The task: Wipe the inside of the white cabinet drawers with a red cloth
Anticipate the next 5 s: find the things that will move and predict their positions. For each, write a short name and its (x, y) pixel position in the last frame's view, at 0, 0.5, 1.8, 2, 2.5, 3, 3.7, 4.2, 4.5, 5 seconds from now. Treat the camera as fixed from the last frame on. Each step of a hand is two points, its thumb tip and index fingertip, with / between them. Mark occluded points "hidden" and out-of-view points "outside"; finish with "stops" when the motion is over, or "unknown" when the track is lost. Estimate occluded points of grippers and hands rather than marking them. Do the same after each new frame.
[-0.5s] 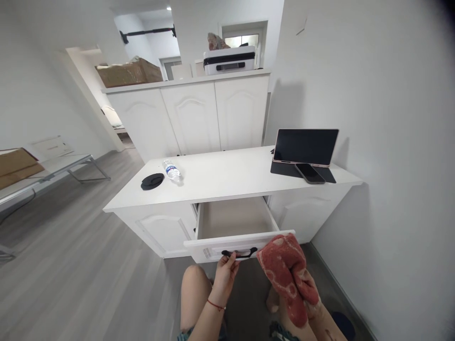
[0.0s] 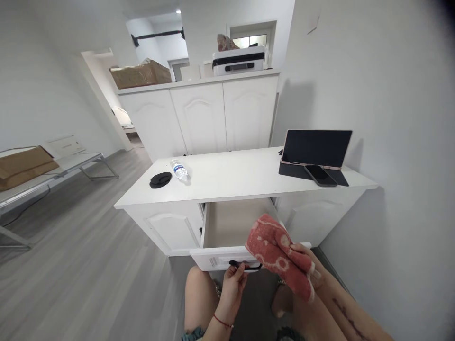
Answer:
red patterned cloth: (277, 252) (245, 229) (221, 217) (221, 213) (244, 209) (252, 220) (245, 244) (231, 238) (225, 235) (233, 217)
right hand: (285, 251)/(279, 255) (241, 227)/(235, 216) (222, 227)/(214, 223) (226, 219)/(216, 216) (247, 211)/(239, 208) (263, 227)/(248, 221) (257, 256)/(239, 247) unknown

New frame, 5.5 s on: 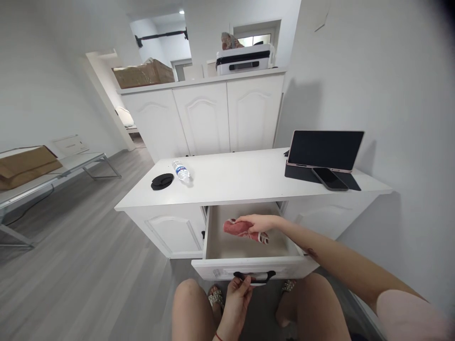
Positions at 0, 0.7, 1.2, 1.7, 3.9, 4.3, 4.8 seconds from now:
red patterned cloth: (243, 229) (230, 242) (211, 235) (226, 235) (265, 257) (222, 259) (229, 245)
white drawer with black handle: (254, 268) (251, 259) (252, 251) (253, 243) stops
left hand: (249, 277)/(245, 284) (248, 263)/(244, 270) unknown
right hand: (253, 234)/(235, 224) (249, 246)/(223, 236) (216, 246)/(204, 249) (229, 251)/(222, 250) (248, 256)/(253, 254) (221, 251)/(222, 253) (232, 245)/(229, 241)

